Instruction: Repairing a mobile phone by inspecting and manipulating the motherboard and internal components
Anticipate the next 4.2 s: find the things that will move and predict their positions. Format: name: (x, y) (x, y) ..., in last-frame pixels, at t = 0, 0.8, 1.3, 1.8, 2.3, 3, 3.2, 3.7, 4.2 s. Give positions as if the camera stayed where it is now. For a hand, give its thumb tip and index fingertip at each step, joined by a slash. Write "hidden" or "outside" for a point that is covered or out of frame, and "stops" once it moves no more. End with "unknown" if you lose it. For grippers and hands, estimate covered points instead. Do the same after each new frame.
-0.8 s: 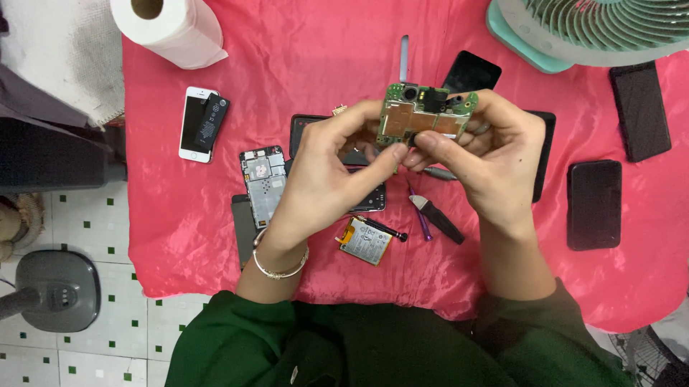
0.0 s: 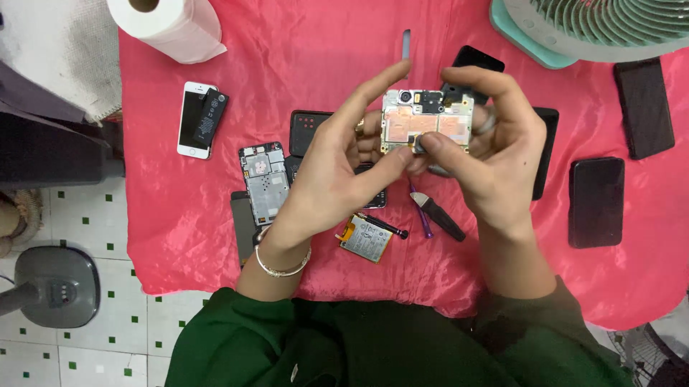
green phone motherboard with copper shields: (426, 121) (428, 145) (431, 153) (431, 157) (435, 166) (435, 172) (432, 175) (463, 195) (469, 203)
left hand: (416, 151)/(409, 66) (413, 155)/(420, 118) (419, 164)/(427, 127) (417, 166)/(427, 128) (421, 175)/(431, 138) (421, 178)/(436, 142) (420, 180)/(434, 147) (418, 186)/(456, 184) (424, 189)/(454, 190)
right hand: (420, 137)/(448, 80) (460, 119)/(456, 115) (460, 125)/(461, 121) (471, 129)/(459, 129) (478, 133)/(457, 137) (462, 145)/(462, 150) (459, 165)/(463, 155) (461, 199)/(488, 185) (451, 206)/(483, 186)

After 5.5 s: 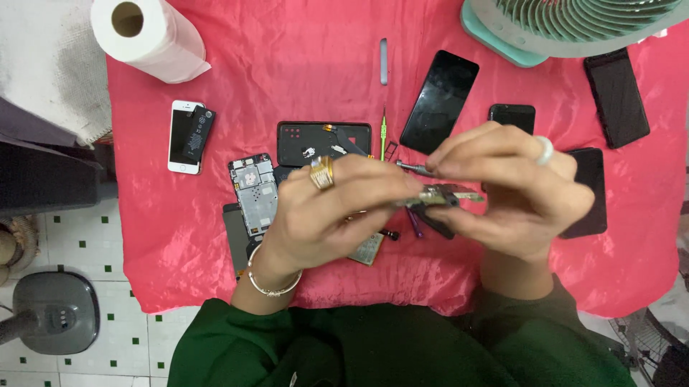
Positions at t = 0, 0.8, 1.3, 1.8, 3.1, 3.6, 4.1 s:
green phone motherboard with copper shields: (433, 197) (382, 152) (378, 139) (283, 114) (294, 113) (357, 119) (380, 118)
left hand: (394, 196)/(415, 185) (377, 135)/(383, 126) (370, 130)/(372, 115) (267, 98)/(260, 123) (285, 109)/(289, 89) (354, 118)/(356, 102) (381, 124)/(378, 102)
right hand: (421, 197)/(453, 167) (399, 151)/(407, 148) (403, 130)/(403, 125) (354, 140)/(350, 135) (349, 106)/(347, 98) (417, 101)/(418, 94) (418, 105)/(426, 99)

